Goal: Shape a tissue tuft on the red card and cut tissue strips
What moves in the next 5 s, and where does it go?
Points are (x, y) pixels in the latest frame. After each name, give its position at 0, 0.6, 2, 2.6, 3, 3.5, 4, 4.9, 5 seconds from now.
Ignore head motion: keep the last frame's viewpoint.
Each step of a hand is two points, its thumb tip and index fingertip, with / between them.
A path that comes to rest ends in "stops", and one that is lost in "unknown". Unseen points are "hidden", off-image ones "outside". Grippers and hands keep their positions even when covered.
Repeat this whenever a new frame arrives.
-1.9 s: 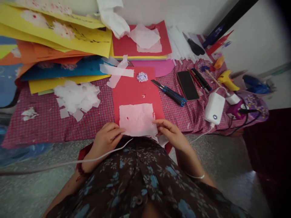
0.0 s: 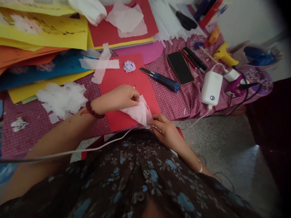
white tissue sheet: (139, 111) (139, 110) (139, 105) (138, 106) (136, 105) (135, 109) (130, 114) (130, 117) (130, 117)
left hand: (135, 103)/(134, 106) (137, 98)/(135, 100) (135, 96)/(132, 97) (138, 96)/(132, 97) (136, 93)/(132, 94) (128, 103)/(128, 98) (112, 124)/(118, 123) (115, 125)/(119, 122) (117, 127)/(120, 123)
right hand: (153, 127)/(147, 125) (156, 126)/(149, 126) (154, 120)/(155, 123) (153, 120)/(156, 124) (153, 120)/(156, 124) (153, 122)/(154, 124) (154, 125)/(151, 126) (154, 125)/(151, 125) (154, 126)/(149, 123)

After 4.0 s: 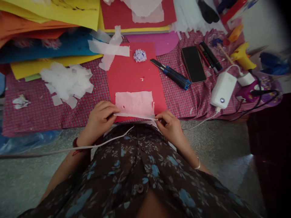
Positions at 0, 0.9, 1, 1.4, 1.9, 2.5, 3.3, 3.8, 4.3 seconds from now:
white tissue sheet: (135, 106) (135, 109) (135, 109) (133, 110) (128, 106) (129, 104) (127, 105) (137, 105) (143, 96)
left hand: (116, 113)/(122, 114) (119, 115)/(123, 113) (120, 117)/(124, 114) (118, 119)/(122, 118) (112, 106)/(110, 98) (111, 101)/(114, 96) (115, 100)/(118, 91) (140, 104)/(130, 107) unknown
right hand: (158, 120)/(155, 121) (158, 121)/(155, 120) (158, 121)/(153, 118) (155, 121)/(151, 120) (148, 102)/(147, 103) (147, 100)/(147, 101) (146, 99)/(145, 100) (152, 94)/(150, 94) (159, 76)/(149, 81)

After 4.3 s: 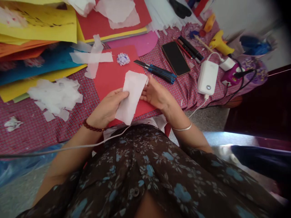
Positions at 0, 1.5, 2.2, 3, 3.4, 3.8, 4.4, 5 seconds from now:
white tissue sheet: (131, 96) (124, 98) (130, 99) (95, 74) (80, 62) (75, 59) (82, 59) (90, 61)
blue and black utility knife: (158, 71) (158, 71) (158, 71) (155, 50) (122, 77) (127, 78) stops
right hand: (143, 75)/(134, 81) (127, 100)/(128, 100) (128, 87)/(133, 93) (153, 59)/(150, 48) (123, 73)/(117, 74) (127, 75)/(121, 77) (128, 73)/(121, 76) (128, 71)/(121, 75)

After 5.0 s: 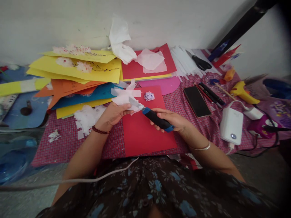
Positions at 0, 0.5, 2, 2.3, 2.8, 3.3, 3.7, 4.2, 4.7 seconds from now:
white tissue sheet: (127, 101) (127, 102) (124, 102) (125, 101) (125, 100) (127, 104) (123, 101) (125, 105) (121, 101)
left hand: (132, 105)/(130, 96) (130, 103)/(130, 99) (135, 108)/(131, 106) (138, 107)/(133, 103) (137, 107)/(132, 101) (135, 106)/(133, 101) (130, 103)/(127, 96) (133, 109)/(132, 101) (127, 110)/(127, 102)

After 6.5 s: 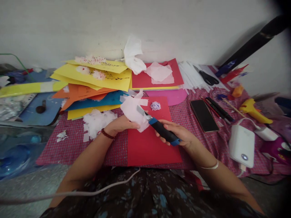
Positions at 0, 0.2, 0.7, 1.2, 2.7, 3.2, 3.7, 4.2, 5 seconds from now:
white tissue sheet: (135, 113) (137, 112) (136, 112) (133, 113) (137, 115) (141, 117) (144, 120) (138, 122) (137, 121)
left hand: (141, 127)/(145, 117) (135, 112)/(139, 108) (142, 116)/(141, 108) (136, 117)/(137, 107) (139, 116)/(139, 105) (143, 119)/(144, 112) (144, 116)/(143, 112) (139, 120)/(140, 112) (137, 114)/(137, 115)

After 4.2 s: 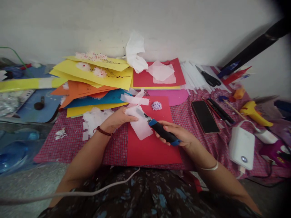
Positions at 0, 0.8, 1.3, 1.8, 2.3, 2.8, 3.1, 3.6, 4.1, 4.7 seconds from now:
white tissue sheet: (139, 122) (138, 120) (135, 122) (131, 115) (133, 109) (129, 112) (128, 111) (139, 114) (144, 133) (150, 117)
blue and black utility knife: (160, 128) (160, 127) (162, 130) (188, 124) (189, 131) (189, 131) (189, 131) hidden hidden hidden
left hand: (139, 119)/(141, 111) (138, 113)/(138, 114) (134, 118)/(134, 117) (132, 105)/(133, 98) (130, 104)/(130, 95) (127, 103)/(131, 99) (128, 106)/(129, 100) (143, 116)/(146, 115) (135, 140)/(137, 131) (139, 110)/(141, 108)
right hand: (163, 127)/(154, 124) (165, 125)/(156, 122) (166, 127)/(157, 124) (188, 131)/(188, 120) (201, 126)/(198, 118) (219, 86)/(218, 80) (211, 76)/(210, 70) (141, 124)/(133, 103) (159, 127)/(164, 125) (162, 117)/(164, 117)

